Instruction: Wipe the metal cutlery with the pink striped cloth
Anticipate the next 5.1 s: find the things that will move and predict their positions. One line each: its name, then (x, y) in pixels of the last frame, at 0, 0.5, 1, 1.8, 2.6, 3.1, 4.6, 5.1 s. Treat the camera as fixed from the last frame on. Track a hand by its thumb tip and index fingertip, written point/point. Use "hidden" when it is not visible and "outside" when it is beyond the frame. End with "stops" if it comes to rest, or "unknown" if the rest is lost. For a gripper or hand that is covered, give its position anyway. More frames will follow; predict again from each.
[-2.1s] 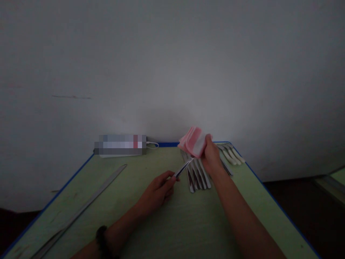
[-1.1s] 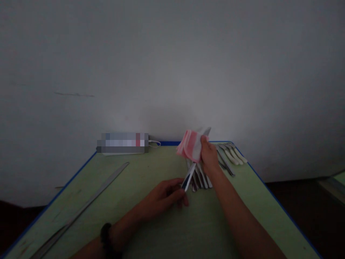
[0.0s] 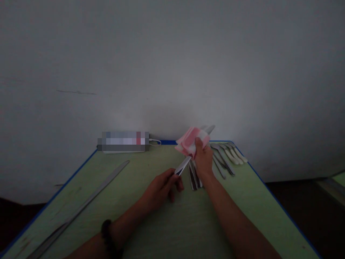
pink and white striped cloth: (191, 141) (172, 152) (172, 151) (192, 141) (172, 151) (204, 136) hidden (174, 152)
metal table knife: (191, 156) (182, 153) (181, 153) (190, 157) (182, 151) (197, 156) (194, 159) (183, 151)
left hand: (179, 175)/(180, 183) (174, 170)/(174, 179) (174, 171)/(174, 177) (179, 177)/(173, 191) (171, 168)/(172, 178) (180, 180)/(177, 192) (179, 179)/(184, 173) (175, 171)/(173, 185)
right hand: (199, 139)/(194, 150) (178, 151)/(176, 156) (179, 150)/(174, 161) (200, 139)/(194, 151) (178, 151)/(174, 166) (211, 133)/(202, 144) unknown

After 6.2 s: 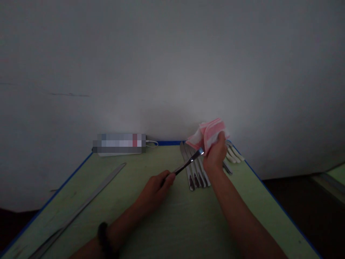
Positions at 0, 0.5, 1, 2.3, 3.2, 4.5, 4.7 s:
pink and white striped cloth: (209, 135) (197, 139) (205, 141) (184, 144) (198, 137) (200, 137) (180, 147)
metal table knife: (193, 158) (189, 157) (195, 160) (184, 156) (189, 154) (190, 157) (183, 159)
left hand: (175, 175)/(171, 187) (174, 175)/(169, 188) (178, 189)/(186, 182) (174, 171)/(174, 182) (169, 170)/(167, 185) (175, 180)/(169, 183) (173, 178)/(168, 179)
right hand: (221, 133)/(211, 135) (208, 136)/(197, 147) (211, 136)/(204, 139) (187, 143)/(184, 157) (202, 135)/(196, 144) (206, 136)/(198, 146) (186, 144)/(182, 158)

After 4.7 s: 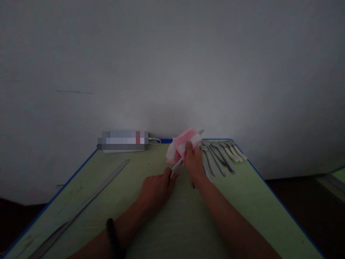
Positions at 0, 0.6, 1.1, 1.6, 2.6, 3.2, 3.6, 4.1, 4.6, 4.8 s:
pink and white striped cloth: (183, 145) (205, 137) (177, 151) (201, 138) (198, 142) (191, 144) (208, 137) (200, 138) (199, 137) (198, 145)
metal table knife: (185, 157) (192, 157) (180, 155) (192, 158) (191, 160) (188, 159) (194, 162) (187, 155) (185, 155) (183, 156)
left hand: (175, 175)/(170, 177) (178, 178)/(173, 182) (174, 174)/(170, 175) (179, 180)/(173, 183) (178, 180)/(175, 181) (177, 179)/(174, 179) (179, 184)/(185, 180) (176, 173)/(180, 172) (175, 172)/(179, 169) (174, 171)/(177, 169)
right hand: (188, 142)/(185, 156) (211, 132)/(204, 142) (181, 145)/(179, 163) (207, 136)/(199, 147) (205, 136)/(198, 146) (198, 138)/(191, 149) (217, 131)/(207, 134) (206, 134)/(202, 134) (209, 139)/(206, 138) (214, 135)/(206, 139)

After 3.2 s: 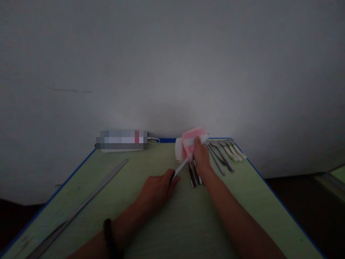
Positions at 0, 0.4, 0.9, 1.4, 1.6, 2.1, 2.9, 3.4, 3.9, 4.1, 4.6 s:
pink and white striped cloth: (190, 143) (207, 137) (199, 138) (199, 136) (198, 145) (199, 139) (203, 141) (201, 150) (192, 157) (191, 156) (198, 150)
metal table knife: (188, 158) (193, 161) (187, 155) (184, 154) (182, 155) (188, 159) (187, 155) (178, 150) (174, 152) stops
left hand: (177, 178)/(174, 179) (179, 184)/(184, 180) (175, 173)/(180, 171) (174, 172)/(179, 168) (173, 171)/(177, 169) (177, 176)/(181, 174) (173, 170)/(178, 170) (169, 166)/(173, 164) stops
right hand: (197, 137)/(191, 148) (217, 131)/(206, 133) (206, 133)/(201, 133) (208, 139)/(206, 137) (214, 134)/(206, 139) (192, 148)/(207, 131) (211, 141)/(209, 139) (206, 147)/(206, 143) (202, 163)/(196, 161) (201, 165)/(196, 157) (206, 147)/(204, 144)

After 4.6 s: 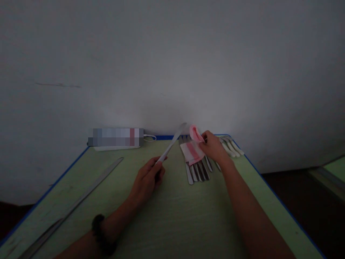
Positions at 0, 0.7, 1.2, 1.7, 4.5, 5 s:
pink and white striped cloth: (194, 147) (192, 151) (191, 151) hidden (175, 146) (199, 131)
metal table knife: (169, 147) (170, 149) (172, 150) (176, 146) (178, 148) (184, 151)
left hand: (163, 161)/(167, 159) (164, 162)/(168, 159) (165, 163)/(169, 161) (165, 163)/(170, 161) (172, 167)/(175, 165) (171, 169)/(176, 171)
right hand: (202, 144)/(201, 140) (200, 158)/(195, 157) (193, 151)/(199, 146) unknown

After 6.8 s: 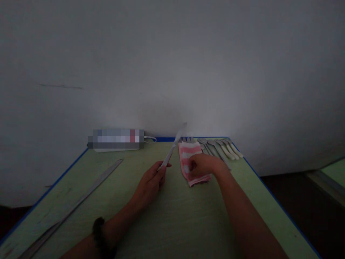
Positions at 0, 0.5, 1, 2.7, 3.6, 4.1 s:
pink and white striped cloth: (193, 163) (194, 163) (204, 136) (186, 138) (198, 134) (185, 140)
metal table knife: (173, 147) (178, 151) (179, 149) (184, 155) (191, 156) (188, 157)
left hand: (166, 166)/(171, 165) (169, 169)/(173, 169) (168, 170)/(172, 171) (173, 173)/(176, 174) (174, 176)/(176, 182) (178, 179)/(183, 181)
right hand: (191, 176)/(193, 172) (200, 162)/(202, 159) (207, 132)/(207, 129) (197, 135)/(186, 142) (209, 132)/(198, 136) (195, 135)/(187, 141)

